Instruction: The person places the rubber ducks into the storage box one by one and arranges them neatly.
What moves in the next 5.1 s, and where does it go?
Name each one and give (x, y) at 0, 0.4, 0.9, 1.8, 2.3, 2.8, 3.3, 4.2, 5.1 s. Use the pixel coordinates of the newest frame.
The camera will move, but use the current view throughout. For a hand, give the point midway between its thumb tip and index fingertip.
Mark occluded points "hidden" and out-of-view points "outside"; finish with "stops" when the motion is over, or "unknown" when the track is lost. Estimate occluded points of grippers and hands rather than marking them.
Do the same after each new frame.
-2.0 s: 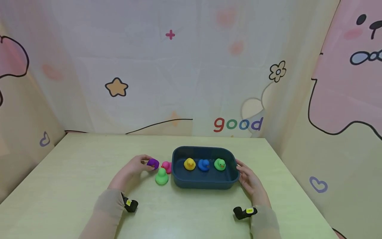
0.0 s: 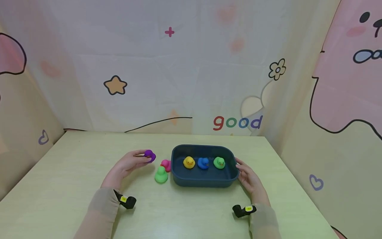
purple rubber duck: (150, 156) (160, 151) (178, 148) (218, 163) (225, 171) (224, 174) stops
left hand: (154, 152) (163, 148) (181, 145) (219, 159) (226, 168) (225, 172) (221, 169) (176, 152) (167, 168)

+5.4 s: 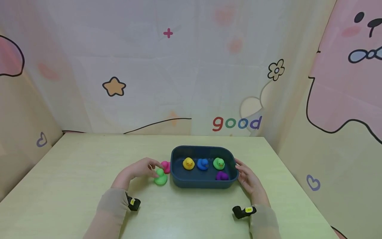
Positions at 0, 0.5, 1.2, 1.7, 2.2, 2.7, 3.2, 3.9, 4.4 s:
green rubber duck: (161, 177) (151, 167) (145, 166) (145, 168) (146, 168) (146, 168) (144, 160) (152, 154) (173, 149)
left hand: (166, 169) (156, 160) (151, 162) (151, 164) (152, 164) (153, 164) (151, 158) (157, 151) (175, 146)

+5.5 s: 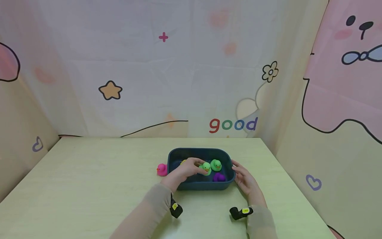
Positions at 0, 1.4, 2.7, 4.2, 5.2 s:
green rubber duck: (205, 169) (205, 178) stops
pink rubber duck: (162, 170) (162, 170) (162, 170) (151, 163) (158, 152)
left hand: (208, 166) (203, 169) (167, 165) (157, 160) (163, 149)

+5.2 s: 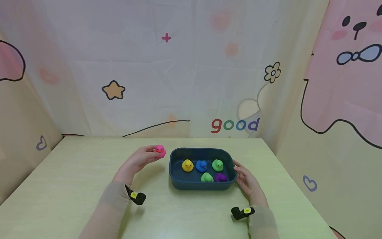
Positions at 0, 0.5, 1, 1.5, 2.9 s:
pink rubber duck: (160, 151) (179, 151) (189, 160) (192, 169) (189, 177)
left hand: (165, 148) (183, 148) (193, 157) (195, 167) (191, 166)

